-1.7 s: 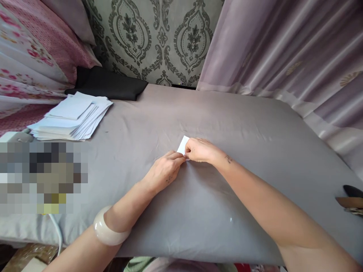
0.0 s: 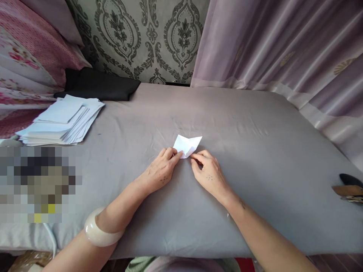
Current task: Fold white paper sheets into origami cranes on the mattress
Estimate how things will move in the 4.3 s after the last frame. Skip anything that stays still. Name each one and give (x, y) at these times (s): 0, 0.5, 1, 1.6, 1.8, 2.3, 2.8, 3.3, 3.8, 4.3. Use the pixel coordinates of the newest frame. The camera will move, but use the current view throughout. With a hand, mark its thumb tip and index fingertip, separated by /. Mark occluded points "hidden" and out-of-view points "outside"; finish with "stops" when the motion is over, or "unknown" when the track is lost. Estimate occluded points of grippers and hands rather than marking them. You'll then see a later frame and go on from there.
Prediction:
left hand: (172, 161)/(185, 153) (173, 161)/(183, 160) (172, 162)/(184, 160) (170, 162)/(184, 159) (169, 163)/(184, 160) (170, 163)/(186, 160) (181, 170)/(186, 160) (179, 162)/(173, 158) (179, 158)/(180, 156) (177, 158)/(178, 160)
right hand: (194, 161)/(188, 158) (188, 155)/(190, 163) (186, 160)/(189, 160) (188, 159)/(192, 154) (186, 158)/(189, 155) (204, 167)/(195, 166) (194, 157)/(188, 160) (195, 166)/(185, 162) (189, 157)/(189, 154) (188, 159)/(187, 160)

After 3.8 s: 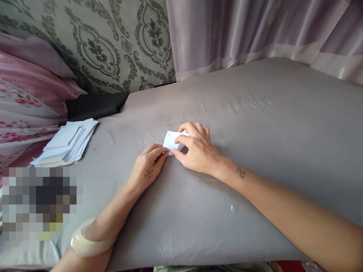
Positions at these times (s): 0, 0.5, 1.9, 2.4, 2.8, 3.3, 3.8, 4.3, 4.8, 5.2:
small folded white paper sheet: (172, 141) (169, 143) (168, 143) (167, 146) (169, 155) (165, 135) (168, 145) stops
left hand: (166, 153)/(170, 152) (165, 154)/(168, 156) (163, 158)/(177, 156) (163, 159)/(177, 156) (162, 162)/(178, 155) (164, 158)/(166, 159) (164, 150)/(165, 161) (166, 151)/(163, 162) stops
right hand: (176, 150)/(177, 147) (177, 153)/(177, 155) (182, 151)/(180, 161) unknown

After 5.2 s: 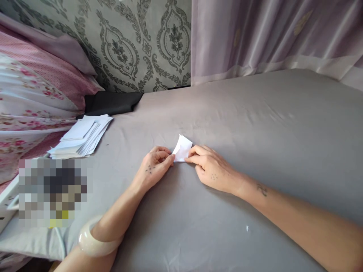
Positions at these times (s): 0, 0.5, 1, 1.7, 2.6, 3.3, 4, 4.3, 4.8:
small folded white paper sheet: (182, 149) (181, 147) (181, 148) (179, 148) (176, 148) (180, 150) (190, 153) (191, 148) (186, 146)
left hand: (175, 156)/(173, 168) (166, 145)/(172, 164) (172, 160)/(173, 159) (172, 158)/(170, 163) (163, 151)/(163, 158) (171, 158)/(171, 160) (179, 171)/(189, 159) (182, 161)/(191, 158) (189, 160)/(193, 161)
right hand: (200, 163)/(184, 165) (197, 164)/(183, 167) (199, 163)/(183, 166) (194, 165)/(182, 165) (189, 166)/(170, 166) (205, 166)/(191, 168) (201, 153)/(199, 140) (203, 146)/(201, 137) (210, 164)/(197, 163)

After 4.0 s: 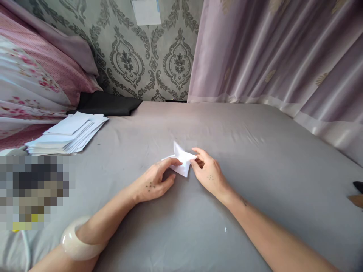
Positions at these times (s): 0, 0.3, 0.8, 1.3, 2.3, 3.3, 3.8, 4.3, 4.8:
small folded white paper sheet: (182, 160) (184, 156) (179, 154) (182, 153) (183, 152) (182, 151) (183, 151) (182, 151) (181, 154)
left hand: (172, 176)/(181, 165) (175, 167)/(183, 165) (181, 166)/(184, 168) (187, 165)/(184, 170) (187, 160)/(182, 168) (187, 161)/(183, 166) (187, 161)/(182, 167) (187, 161)/(181, 167) (179, 163)/(176, 167)
right hand: (192, 161)/(191, 149) (194, 155)/(192, 147) (199, 171)/(187, 170) (199, 170)/(194, 170) (199, 165)/(198, 169) (195, 165)/(189, 163) (197, 165)/(196, 162) (198, 169)/(188, 170) (190, 177)/(185, 170)

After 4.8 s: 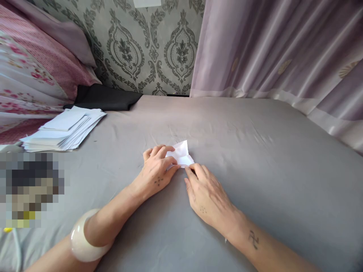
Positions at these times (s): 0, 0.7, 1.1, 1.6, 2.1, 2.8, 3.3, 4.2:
left hand: (178, 164)/(175, 167) (173, 158)/(173, 160) (173, 156)/(174, 157) (173, 158)/(176, 162) (156, 166)/(168, 166) (169, 168)/(169, 170) (167, 165)/(167, 171) (176, 178)/(179, 174)
right hand: (189, 180)/(184, 171) (186, 180)/(183, 169) (184, 180)/(182, 170) (185, 172)/(185, 164) (182, 170)/(179, 173) (180, 163)/(182, 172) (179, 164)/(182, 170) (179, 160)/(183, 160)

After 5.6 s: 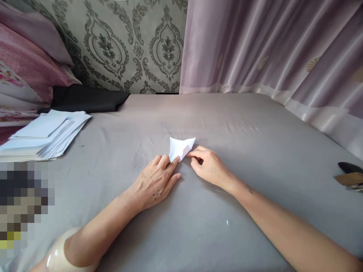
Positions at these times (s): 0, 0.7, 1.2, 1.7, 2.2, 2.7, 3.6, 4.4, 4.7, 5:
small folded white paper sheet: (181, 148) (180, 149) (175, 149) (181, 148) (179, 148) (177, 146) (211, 179) (231, 175) (253, 179) (250, 177)
left hand: (180, 176)/(180, 159) (179, 176)/(183, 161) (172, 172)/(177, 166) (172, 168)/(176, 164) (177, 166)/(175, 168) (178, 166)/(180, 161) (201, 162)/(200, 159) (229, 147)/(221, 151) (257, 146)/(237, 149) (258, 150)/(239, 148)
right hand: (195, 159)/(186, 158) (192, 166)/(182, 161) (193, 169)/(177, 164) (194, 167)/(183, 167) (185, 157)/(176, 157) (190, 154)/(183, 159) (214, 154)/(203, 150) (236, 143)/(227, 144) (253, 141)/(238, 137) (251, 145)/(230, 130)

